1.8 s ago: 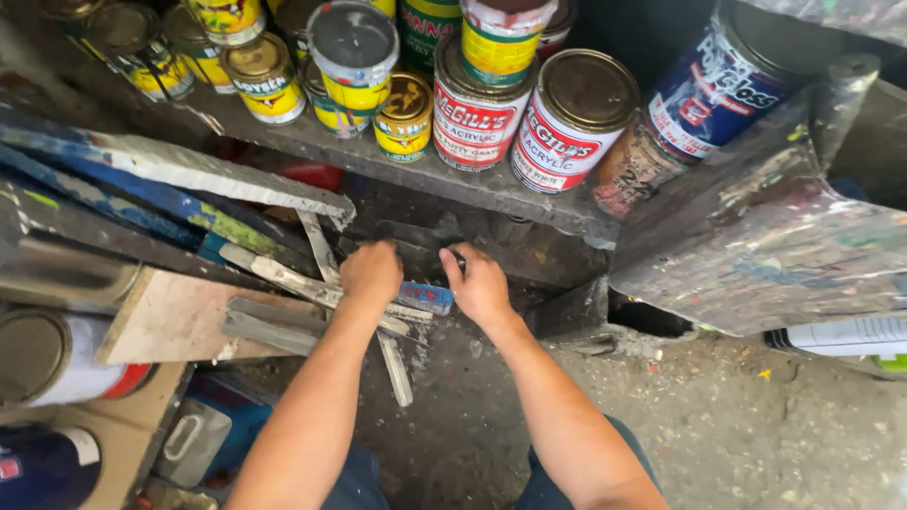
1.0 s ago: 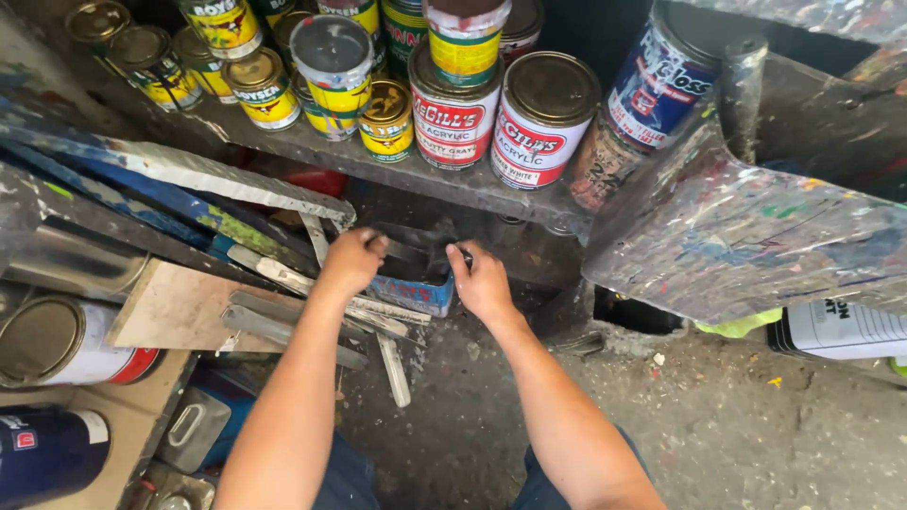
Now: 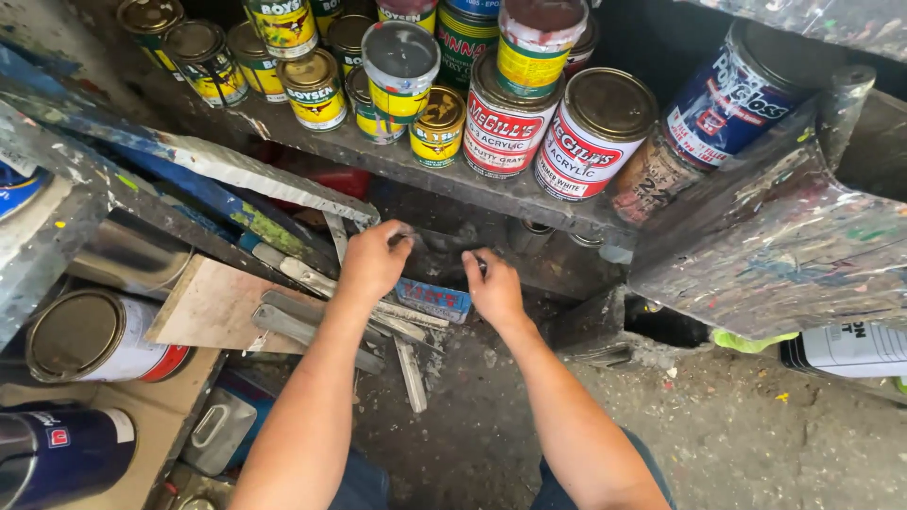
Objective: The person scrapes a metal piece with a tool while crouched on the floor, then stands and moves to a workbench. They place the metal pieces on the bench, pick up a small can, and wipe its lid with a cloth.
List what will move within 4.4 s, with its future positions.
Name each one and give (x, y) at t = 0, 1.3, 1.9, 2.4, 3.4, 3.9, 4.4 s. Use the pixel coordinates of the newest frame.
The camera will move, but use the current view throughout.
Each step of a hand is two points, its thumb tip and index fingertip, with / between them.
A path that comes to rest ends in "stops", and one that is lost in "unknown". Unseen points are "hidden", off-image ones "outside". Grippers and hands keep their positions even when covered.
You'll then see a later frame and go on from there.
wide gray metal strip: (417, 246) (380, 234) (351, 322) hidden hidden hidden hidden
left hand: (412, 242)/(413, 232) (344, 209)/(332, 220) (337, 301)/(328, 304) (397, 247)/(399, 241) (420, 250)/(417, 254) (419, 260)/(418, 259) (419, 268)/(419, 259)
right hand: (464, 256)/(466, 261) (482, 247)/(479, 253) (480, 246)/(481, 245) (475, 264)/(479, 262) (475, 250)/(472, 256) stops

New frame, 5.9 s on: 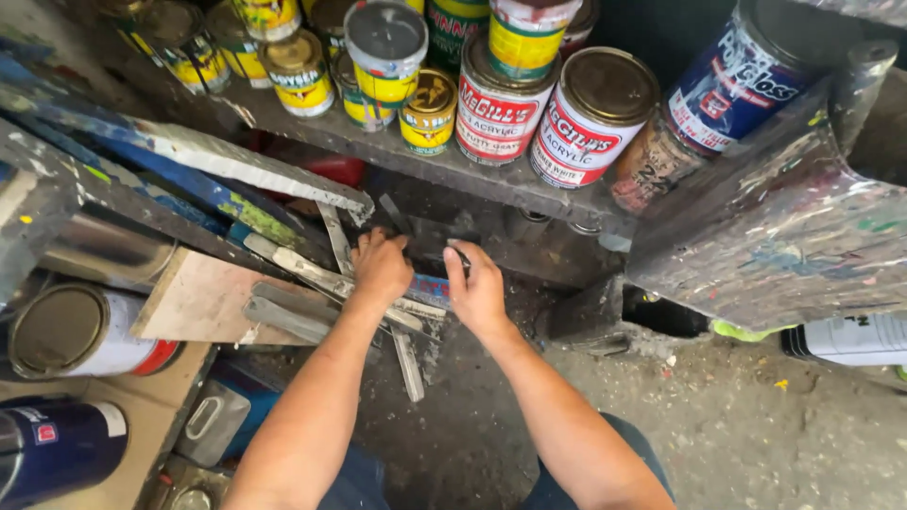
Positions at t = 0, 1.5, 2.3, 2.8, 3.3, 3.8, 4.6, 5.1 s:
left hand: (407, 261)/(407, 245) (407, 255)/(405, 238) (411, 261)/(404, 238) (411, 261)/(404, 239) (402, 254)/(402, 239) (403, 248)/(400, 237) (413, 247)/(405, 249) (395, 242)/(400, 236)

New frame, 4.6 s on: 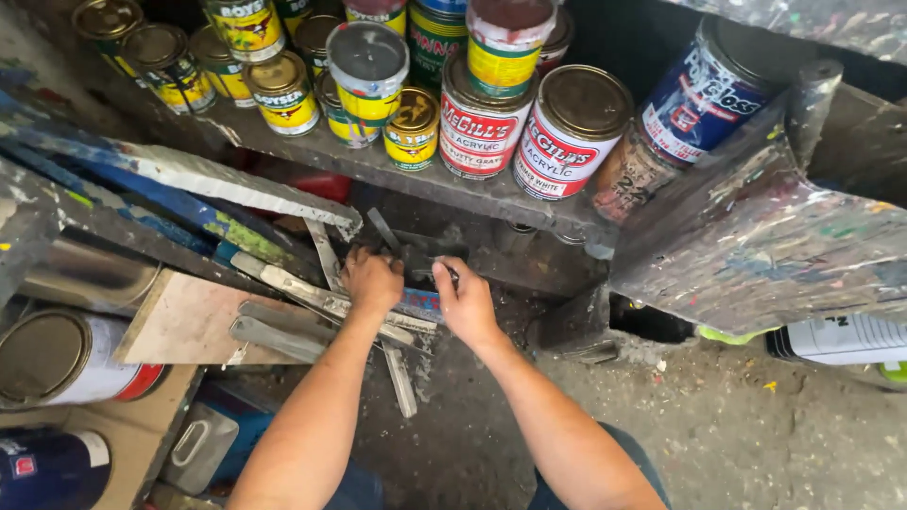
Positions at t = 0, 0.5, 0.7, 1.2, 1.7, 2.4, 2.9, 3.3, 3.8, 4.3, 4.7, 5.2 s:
small dark hand tool: (451, 273) (452, 275) (457, 275) (462, 272) (463, 265) (457, 270) (444, 274) (456, 270) (458, 272) (466, 274) (457, 277) (469, 270)
thin gray metal strip: hidden hidden hidden hidden (397, 250) (392, 252) (413, 260) (413, 266) (411, 269) hidden hidden hidden
left hand: (401, 263)/(394, 265) (383, 258)/(388, 252) (382, 251)/(388, 246) (393, 249)/(388, 250) (394, 236)/(387, 240) (381, 233)/(374, 237) (407, 255)/(411, 249) (404, 245)/(392, 254) (404, 253)/(404, 269) (407, 256)/(409, 273) (402, 262)/(401, 260) (394, 265)/(402, 261)
right hand: (440, 267)/(435, 265) (438, 270)/(439, 267) (443, 271)/(444, 266) (449, 268)/(452, 264) (450, 256)/(447, 257) (443, 258)/(443, 261) (435, 274)/(445, 274) (443, 264)/(447, 266) (448, 265)/(442, 260) (455, 265)/(448, 263) (447, 270)/(446, 266) (459, 261)/(453, 262)

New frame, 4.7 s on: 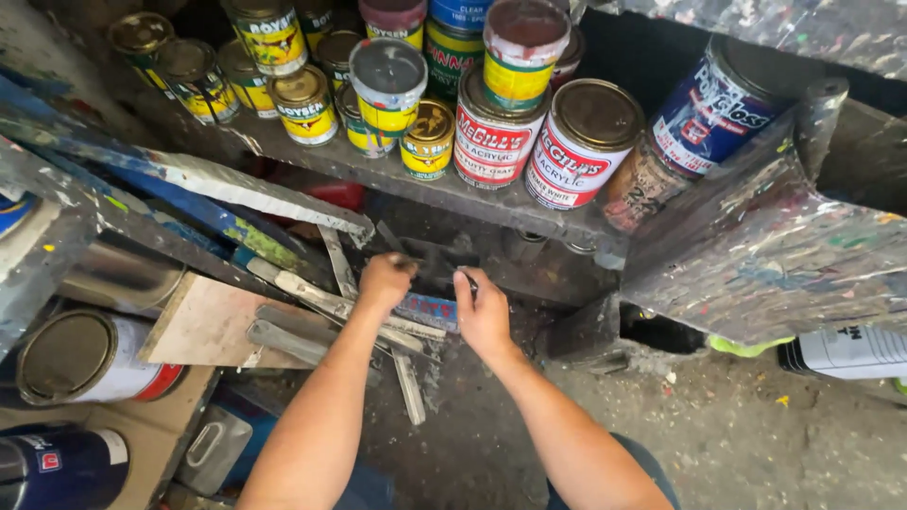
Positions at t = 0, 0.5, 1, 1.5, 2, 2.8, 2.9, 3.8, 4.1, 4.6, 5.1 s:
left hand: (414, 267)/(412, 265) (406, 269)/(414, 266) (404, 267)/(402, 261) (404, 269)/(401, 263) (405, 264)/(400, 261) (405, 262)/(397, 260) (410, 259)/(401, 254) (407, 249)/(402, 239) (381, 237)/(383, 228) (414, 263)/(416, 255) (415, 260)/(414, 255)

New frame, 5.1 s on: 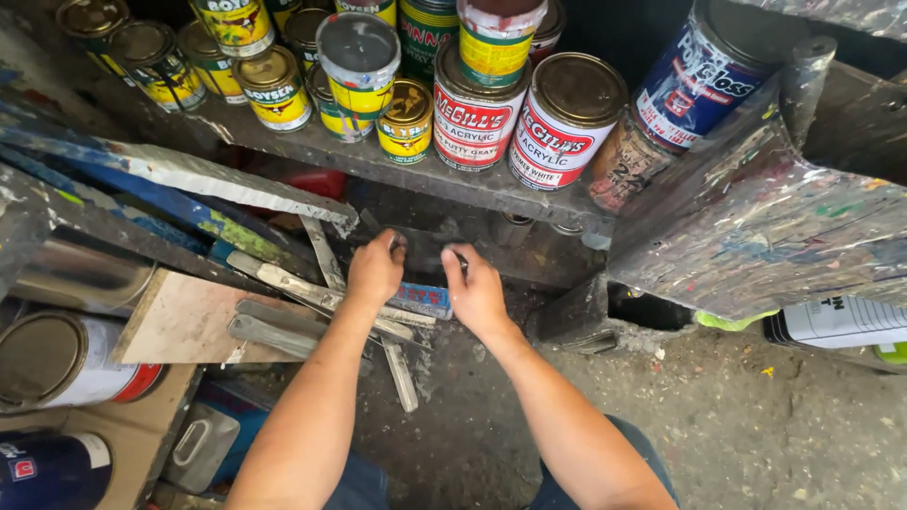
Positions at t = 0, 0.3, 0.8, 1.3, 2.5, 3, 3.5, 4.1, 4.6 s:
thin gray metal strip: (404, 254) (406, 255) (408, 257) hidden hidden hidden hidden (393, 242) (380, 240)
left hand: (401, 249)/(400, 244) (398, 250)/(400, 245) (398, 251)/(391, 247) (398, 253)/(396, 249) (395, 260)/(392, 255) (395, 255)/(397, 251) (402, 251)/(399, 250) (370, 221)/(367, 228) (349, 214)/(341, 219)
right hand: (446, 254)/(444, 251) (448, 255)/(442, 249) (437, 270)/(437, 265) (456, 252)/(456, 257) (449, 265)/(447, 260) (451, 260)/(448, 259) (452, 255)/(446, 256) (460, 260)/(457, 263) (448, 257)/(448, 259)

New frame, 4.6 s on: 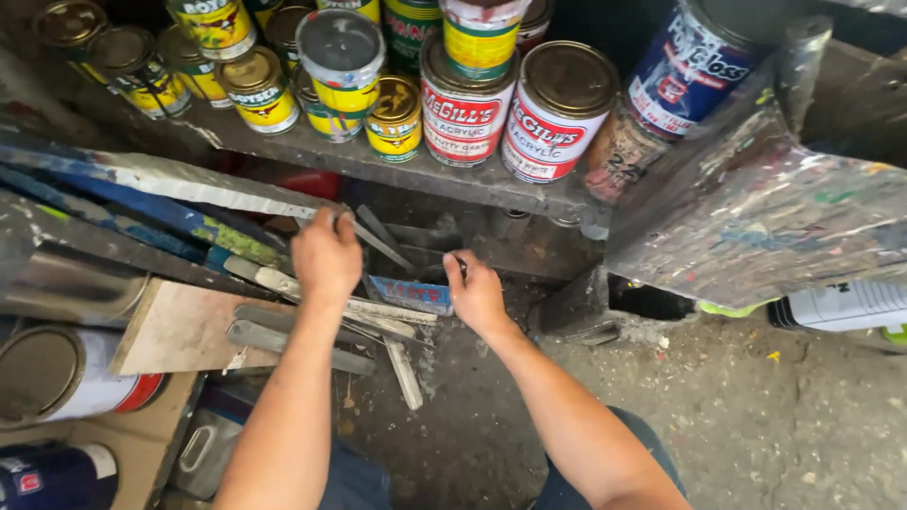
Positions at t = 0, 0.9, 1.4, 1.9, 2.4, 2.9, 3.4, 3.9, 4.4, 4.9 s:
thin gray metal strip: (378, 244) (398, 252) (398, 248) (388, 243) (353, 288) (373, 325) (380, 333) stops
gray metal strip: (378, 228) (378, 228) (378, 228) (378, 228) (378, 228) (378, 228) (395, 248) (389, 255) (388, 250) (384, 256)
left hand: (347, 218)/(339, 223) (377, 220)/(376, 227) (392, 223)/(387, 231) (358, 208)/(354, 216) (306, 239)/(304, 253) (351, 244)/(338, 225) (383, 241)/(385, 225) (381, 251)/(379, 235) (377, 245)/(379, 232) (377, 235)/(376, 229)

